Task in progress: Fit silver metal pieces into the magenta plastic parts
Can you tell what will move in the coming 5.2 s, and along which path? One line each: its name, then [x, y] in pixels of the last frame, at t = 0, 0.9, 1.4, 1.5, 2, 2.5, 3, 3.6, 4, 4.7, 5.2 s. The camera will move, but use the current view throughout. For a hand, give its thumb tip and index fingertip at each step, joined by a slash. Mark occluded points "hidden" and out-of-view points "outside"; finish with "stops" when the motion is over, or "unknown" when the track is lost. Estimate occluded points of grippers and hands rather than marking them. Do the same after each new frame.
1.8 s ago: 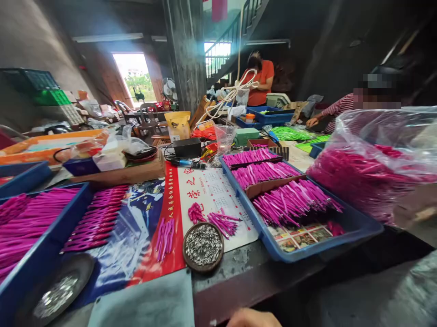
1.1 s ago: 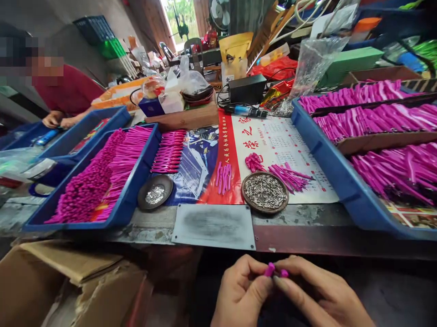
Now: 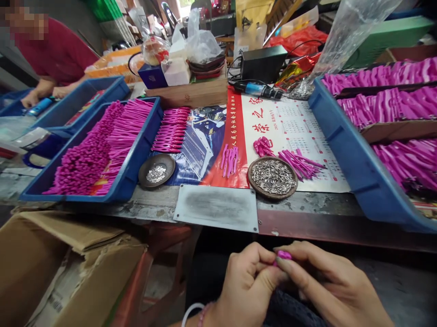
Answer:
magenta two-legged plastic body: [282, 258] [277, 287] [275, 270] [275, 270] [272, 261] [263, 244] [258, 244] [244, 235] [239, 196] [244, 197] [245, 234]
left hand: [290, 265]/[281, 275] [290, 262]/[287, 269] [279, 245]/[288, 261] [278, 244]/[289, 262] [281, 236]/[289, 250] [253, 202]/[280, 227] [248, 210]/[270, 222] [257, 231]/[257, 233] [247, 206]/[248, 209] [250, 208]/[251, 212] [237, 197]/[261, 219]
right hand: [280, 262]/[276, 267] [261, 240]/[280, 256] [259, 229]/[276, 243] [259, 229]/[276, 243] [261, 218]/[274, 233] [258, 206]/[266, 220] [247, 206]/[257, 216] [241, 206]/[253, 216] [239, 193]/[240, 195] [243, 195]/[245, 201] [239, 204]/[253, 219]

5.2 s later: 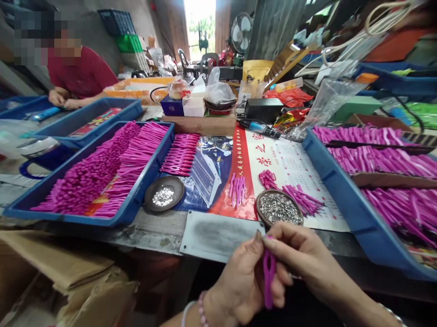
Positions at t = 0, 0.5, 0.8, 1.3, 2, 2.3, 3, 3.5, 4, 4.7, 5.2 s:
magenta two-legged plastic body: [268, 274] [253, 297] [254, 298] [277, 311] [294, 319] [294, 320] [290, 317] [294, 324] [288, 311] [278, 280] [266, 273]
small magenta plastic cap: hidden hidden hidden [290, 276] [303, 281] [304, 286] [298, 283] [295, 293] [289, 289] [279, 255] [267, 249]
left hand: [256, 230]/[281, 257] [244, 266]/[265, 293] [243, 269]/[261, 296] [271, 279]/[284, 305] [280, 281]/[303, 312] [279, 283]/[302, 313] [277, 283]/[297, 310] [280, 287]/[296, 318] [280, 282]/[291, 300] [272, 261]/[284, 272] [263, 254]/[273, 265]

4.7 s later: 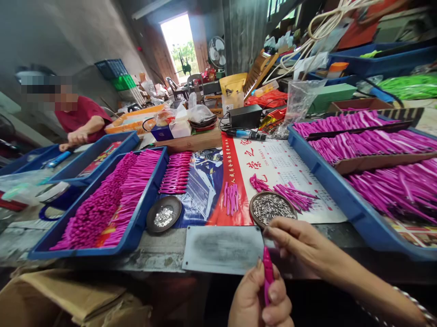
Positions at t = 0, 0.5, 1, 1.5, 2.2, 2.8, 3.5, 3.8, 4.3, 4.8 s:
magenta two-legged plastic body: [268, 283] [256, 279] [259, 281] [268, 285] [270, 287] [274, 294] [285, 323] outside outside [298, 326]
small magenta plastic cap: [267, 259] [255, 255] [258, 257] [266, 260] [269, 260] [273, 265] [288, 291] [292, 300] [299, 300] [299, 296]
left hand: [259, 265]/[275, 275] [250, 260]/[264, 270] [251, 260]/[267, 271] [260, 265]/[276, 277] [262, 261]/[279, 279] [265, 265]/[279, 280] [281, 295]/[292, 299] [284, 309]/[296, 309] [292, 302]/[301, 312] [292, 300]/[301, 309]
right hand: [266, 230]/[274, 242] [273, 210]/[270, 215] [273, 207]/[274, 209] [272, 205]/[272, 212] [281, 264]/[275, 268] [279, 272]/[284, 283] [287, 319]/[279, 296] outside/[291, 318] outside/[299, 315] [303, 323]/[298, 310]

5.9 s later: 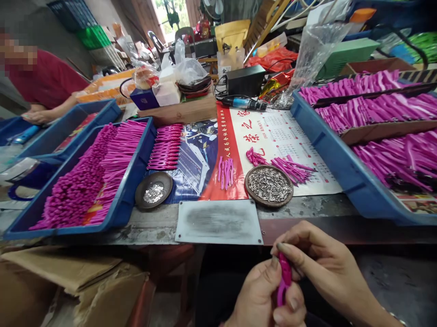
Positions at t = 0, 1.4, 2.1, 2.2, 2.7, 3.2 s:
magenta two-legged plastic body: [283, 287] [278, 266] [275, 245] [277, 246] [285, 262] [278, 248]
small magenta plastic cap: [284, 263] [274, 246] [271, 229] [272, 228] [278, 232] [272, 222]
left hand: [276, 257]/[290, 274] [272, 251]/[275, 279] [264, 231]/[270, 258] [268, 232]/[275, 255] [277, 233]/[281, 253] [265, 221]/[282, 237]
right hand: [278, 243]/[282, 250] [271, 226]/[277, 235] [267, 205]/[271, 215] [267, 205]/[270, 215] [273, 209]/[276, 219] [289, 215]/[286, 219]

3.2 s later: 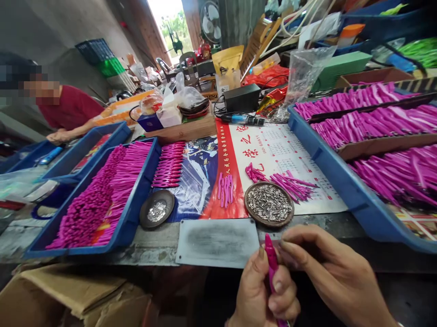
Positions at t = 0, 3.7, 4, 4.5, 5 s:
magenta two-legged plastic body: [275, 277] [262, 286] [267, 302] [270, 301] [285, 308]
small magenta plastic cap: [270, 247] [262, 261] [268, 278] [269, 277] [281, 286]
left hand: [261, 247]/[281, 264] [249, 263]/[272, 278] [259, 271]/[275, 288] [256, 271]/[275, 287] [273, 279]/[280, 314]
right hand: [285, 241]/[283, 245] [259, 240]/[256, 243] [260, 260]/[275, 275] [262, 258]/[272, 268] [278, 267]/[283, 278]

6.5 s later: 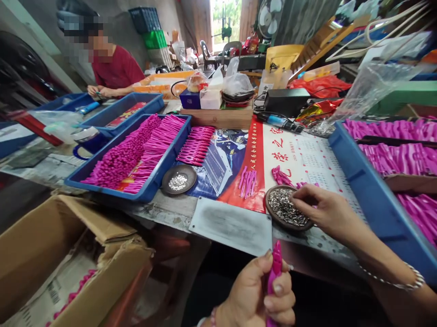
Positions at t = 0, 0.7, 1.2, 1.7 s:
magenta two-legged plastic body: [274, 281] [276, 282] [284, 291] [285, 295]
small magenta plastic cap: [277, 253] [280, 254] [288, 262] [292, 266]
left hand: [271, 255]/[281, 270] [274, 253]/[280, 293] [281, 259]/[289, 272] [285, 262]/[288, 274]
right hand: [294, 199]/[295, 204] [300, 267]/[292, 267] [301, 271]/[309, 280] [297, 270]/[301, 274]

